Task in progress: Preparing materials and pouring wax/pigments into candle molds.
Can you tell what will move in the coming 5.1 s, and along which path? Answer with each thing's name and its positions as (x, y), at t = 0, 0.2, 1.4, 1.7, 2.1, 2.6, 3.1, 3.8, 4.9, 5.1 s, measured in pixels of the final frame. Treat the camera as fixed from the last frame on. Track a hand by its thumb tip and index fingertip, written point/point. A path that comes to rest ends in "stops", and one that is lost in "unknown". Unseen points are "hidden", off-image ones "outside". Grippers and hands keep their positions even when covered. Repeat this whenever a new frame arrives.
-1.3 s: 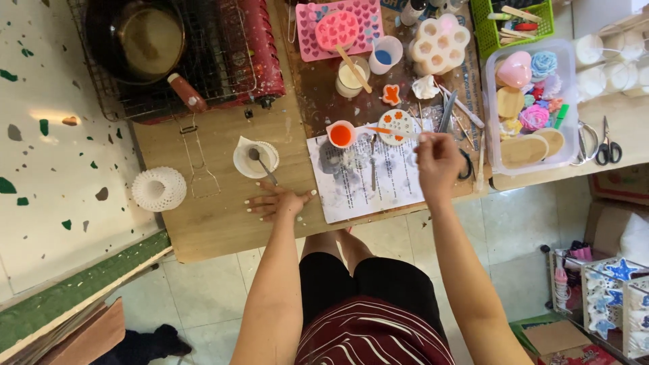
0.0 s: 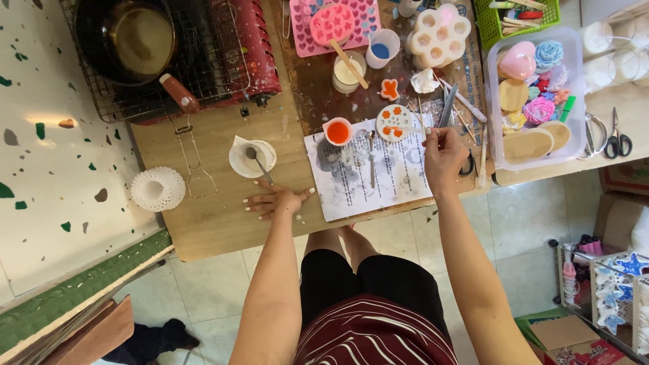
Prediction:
clear plastic pipette: (410, 130) (409, 130) (394, 133) (379, 137) (385, 148) (460, 150) (450, 140) stops
thin metal stirring tool: (372, 166) (372, 166) (372, 166) (372, 166) (372, 166) (372, 166) (369, 169) (340, 138) (333, 140) (335, 143)
left hand: (314, 190)/(254, 183) (313, 190)/(253, 182) (313, 191)/(254, 184) (314, 191)/(256, 183) (313, 191)/(253, 184) (289, 193)/(261, 193) (319, 210)/(317, 201) (323, 141)/(321, 129) (329, 148)/(329, 134) (329, 148)/(328, 134)
right hand: (431, 128)/(431, 136) (431, 128)/(431, 136) (419, 133)/(420, 131) (385, 139)/(389, 141) (391, 155)/(392, 151) (455, 167)/(462, 160) (364, 183)/(376, 185) (346, 142)/(344, 136) (336, 148)/(334, 144) (339, 146)/(337, 143)

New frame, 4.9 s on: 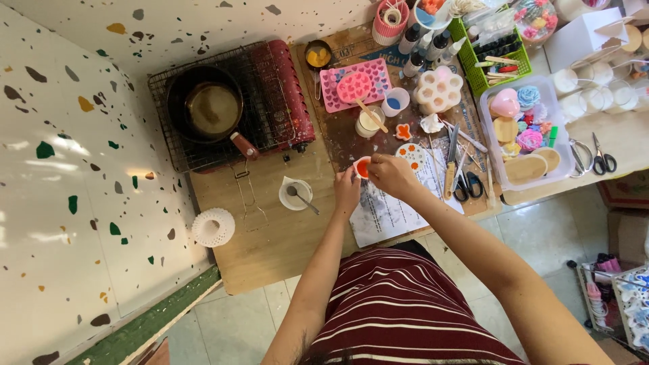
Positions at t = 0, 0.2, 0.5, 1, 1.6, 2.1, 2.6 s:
thin metal stirring tool: (369, 166) (372, 169) (390, 186) (469, 180) hidden hidden hidden
white flower-shaped silicone mold: (439, 90) (439, 90) (439, 90) (439, 90) (439, 90) (446, 79) (453, 183)
left hand: (358, 177)/(356, 165) (357, 177)/(355, 166) (356, 174)/(350, 165) (358, 180)/(349, 173) (367, 200)/(362, 199) (357, 249)/(346, 243) (361, 241)/(358, 235)
right hand: (370, 174)/(368, 171) (372, 172)/(370, 170) (390, 196)/(387, 193) (465, 185)/(462, 186) (475, 93)/(473, 89) (465, 68)/(475, 64) (468, 172)/(476, 160)

